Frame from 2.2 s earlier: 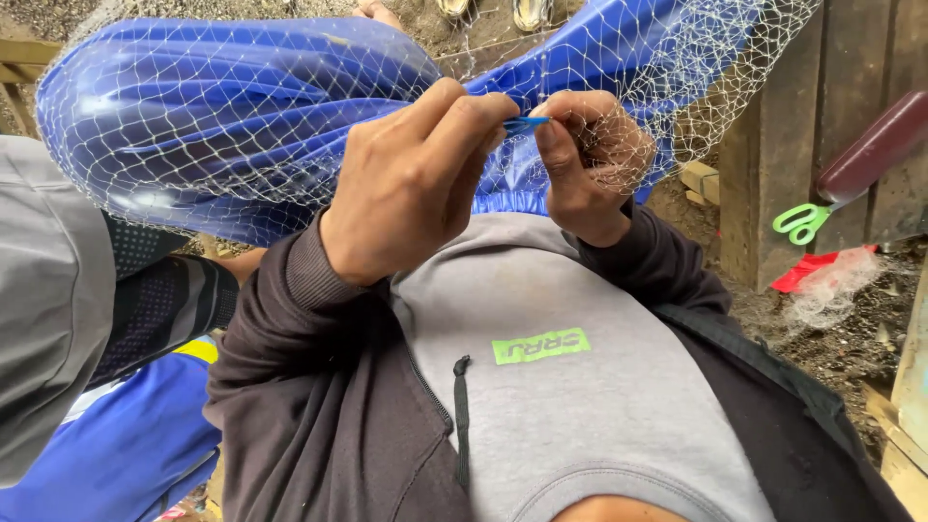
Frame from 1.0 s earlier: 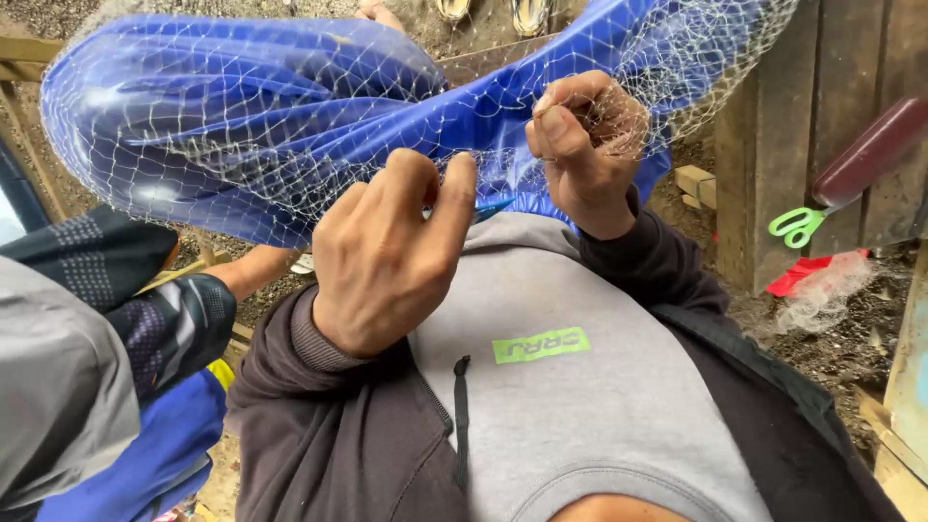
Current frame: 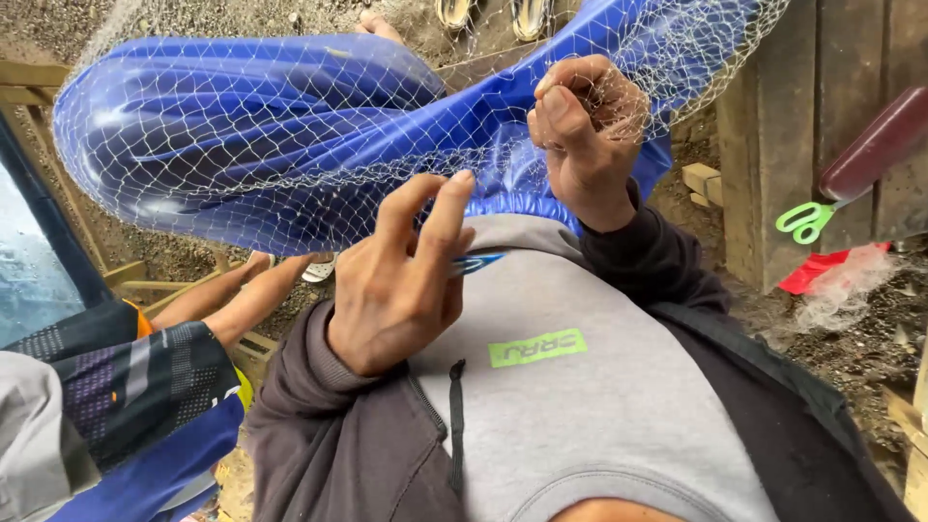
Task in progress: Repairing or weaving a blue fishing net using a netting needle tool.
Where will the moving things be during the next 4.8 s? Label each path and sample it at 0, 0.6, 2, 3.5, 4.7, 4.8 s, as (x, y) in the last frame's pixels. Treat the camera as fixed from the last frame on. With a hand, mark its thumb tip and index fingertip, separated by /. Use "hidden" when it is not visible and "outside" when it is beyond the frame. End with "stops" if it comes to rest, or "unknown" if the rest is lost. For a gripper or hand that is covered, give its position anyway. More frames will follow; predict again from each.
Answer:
blue netting needle: (461, 265) (426, 308) (515, 138) (507, 140) stops
white mesh fishing net: (435, 130) (433, 136) (423, 110) stops
left hand: (456, 222)/(465, 178) (439, 262)/(440, 227) (510, 142)/(505, 102) (498, 143)/(490, 107) (495, 139)/(482, 105) (491, 135)/(478, 104)
right hand: (551, 101)/(545, 96) (539, 102)/(537, 98) (545, 138)/(544, 128) (535, 137)/(537, 128) (530, 138)/(531, 129) (529, 136)/(529, 129)

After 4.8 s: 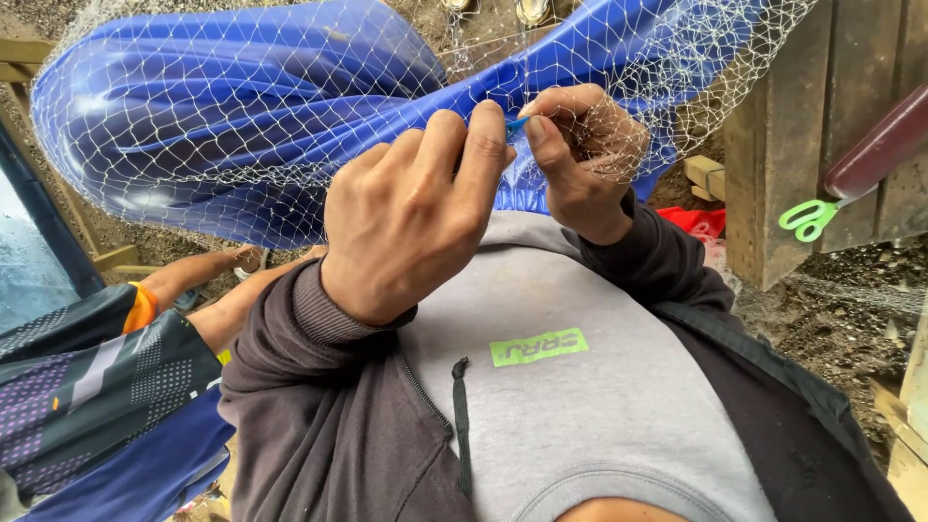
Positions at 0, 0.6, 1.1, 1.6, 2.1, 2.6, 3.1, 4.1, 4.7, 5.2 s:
blue netting needle: (512, 128) (513, 163) (514, 133) (510, 130) (518, 146) (512, 130) (516, 133) (522, 129) (519, 125) (494, 177)
left hand: (495, 126)/(482, 92) (513, 160)/(518, 128) (506, 134)/(503, 96) (499, 130)/(488, 95) (503, 149)/(513, 136) (506, 135)/(502, 102) (502, 132)/(512, 107) (511, 134)/(516, 105) (510, 136)/(509, 107) (534, 179)/(545, 172)

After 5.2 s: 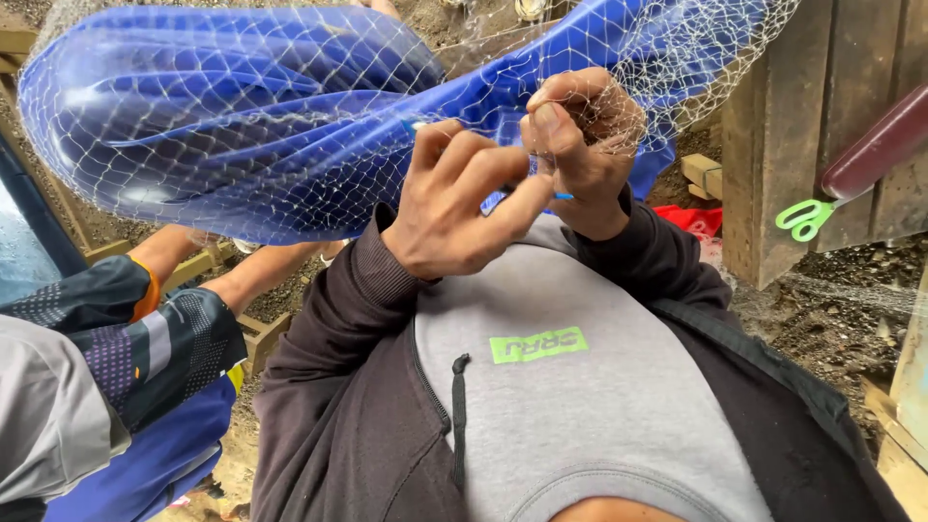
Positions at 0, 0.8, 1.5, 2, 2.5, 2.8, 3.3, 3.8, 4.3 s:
blue netting needle: (496, 174) (502, 142) (518, 125) (521, 121) (488, 133) (516, 133) (510, 142) (513, 173) hidden
white mesh fishing net: (413, 104) (410, 103) (416, 101) (408, 90) (408, 87) (405, 91) (402, 93) (412, 97) (423, 97)
left hand: (536, 176)/(546, 169) (501, 148)/(497, 132) (512, 131)/(514, 118) (525, 122)/(516, 106) (522, 122)/(513, 115) (517, 130)/(510, 123) (513, 142)/(502, 133) (507, 140)/(520, 147) (505, 119)/(528, 104)

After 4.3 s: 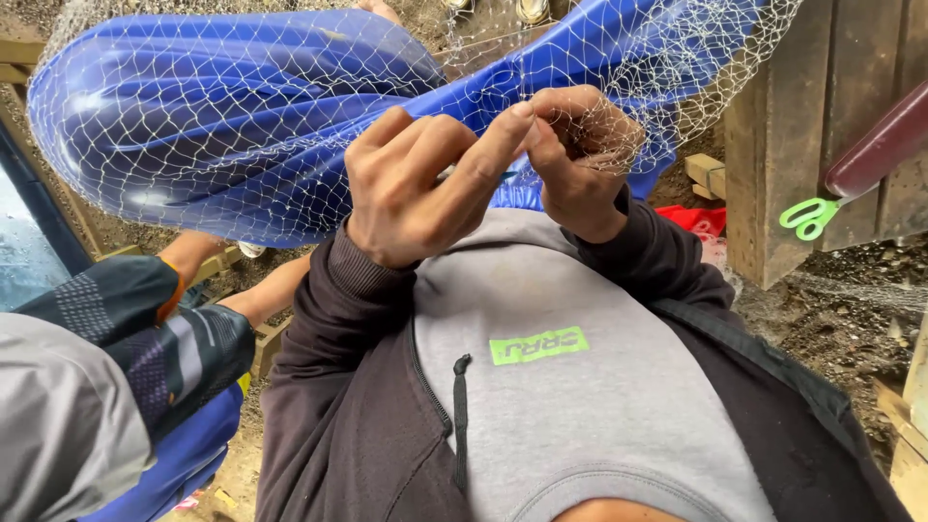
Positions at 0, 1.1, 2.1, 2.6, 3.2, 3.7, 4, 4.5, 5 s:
blue netting needle: hidden (484, 248) (391, 371) (421, 270) (379, 269) hidden hidden hidden (206, 341)
white mesh fishing net: (420, 99) (419, 128) (419, 128) (424, 125) (411, 133) (364, 144) (342, 146) (342, 149) (402, 116)
left hand: (502, 120)/(524, 104) (498, 225)/(536, 199) (411, 306)/(415, 245) (426, 244)/(419, 203) (404, 259)/(394, 275) (385, 247)/(373, 260) (387, 241)/(380, 251) (390, 238)/(385, 218) (260, 303)/(260, 276)
right hand: (532, 125)/(532, 112) (522, 128)/(516, 124) (536, 105)/(529, 98) (546, 94)/(540, 89) (472, 127)/(464, 121) (419, 150)/(405, 145) (390, 164)/(385, 156) (417, 143)/(408, 137) (636, 38)/(623, 35)

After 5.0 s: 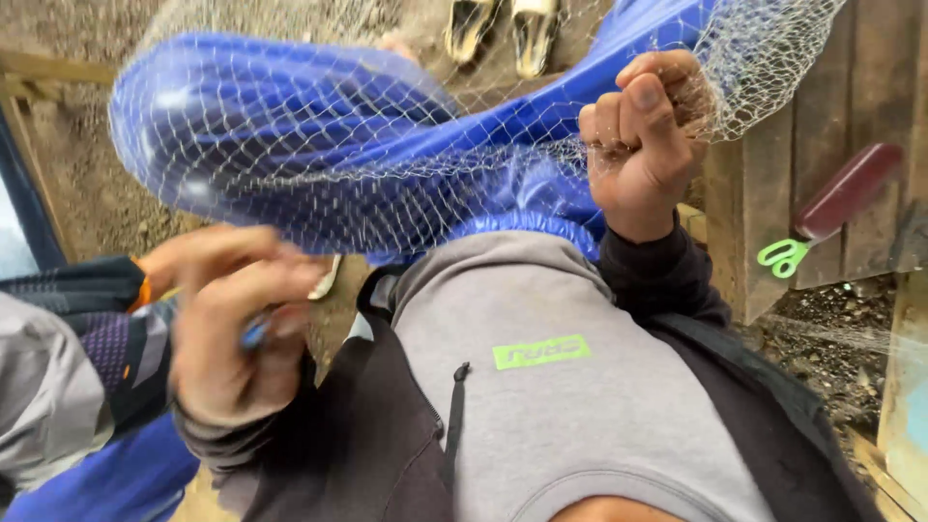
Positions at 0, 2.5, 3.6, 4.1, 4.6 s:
blue netting needle: (254, 334) (504, 147) (603, 117) (477, 266) (394, 352)
white mesh fishing net: (442, 145) (533, 125) (414, 112) (489, 128) (497, 134)
left hand: (304, 303)/(309, 276) (477, 80)/(465, 88) (602, 139)/(661, 92) (488, 275)/(516, 255) (451, 324)/(488, 290)
right hand: (648, 90)/(636, 88) (631, 111)/(640, 93) (595, 133)/(613, 116) (612, 79)/(607, 79) (607, 103)/(613, 94)

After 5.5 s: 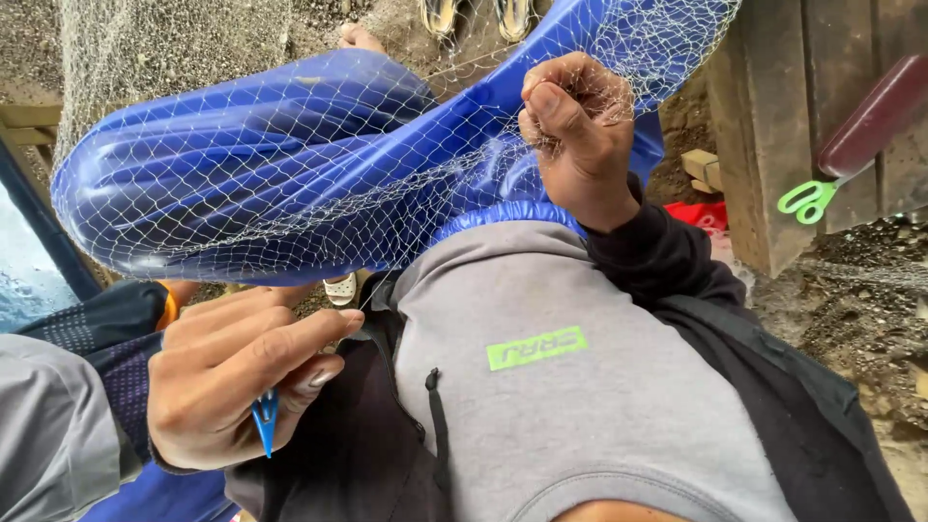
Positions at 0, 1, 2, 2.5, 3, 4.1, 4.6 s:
blue netting needle: (265, 410) (301, 382) (528, 97) (502, 85) (506, 116) (398, 105) (394, 73)
white mesh fishing net: (435, 152) (433, 154) (328, 158) (323, 164) (331, 163) (490, 139) (237, 169)
left hand: (348, 351)/(349, 316) (344, 344)/(348, 288) (501, 97)/(520, 59) (495, 77)/(518, 62) (557, 133)/(580, 102) (417, 33)/(424, 46) (474, 55)/(477, 74)
right hand: (543, 96)/(536, 92) (544, 103)/(537, 102) (554, 120)/(558, 109) (562, 120)/(552, 110) (554, 140)/(556, 132) (539, 106)/(537, 95) (537, 109)/(536, 101)

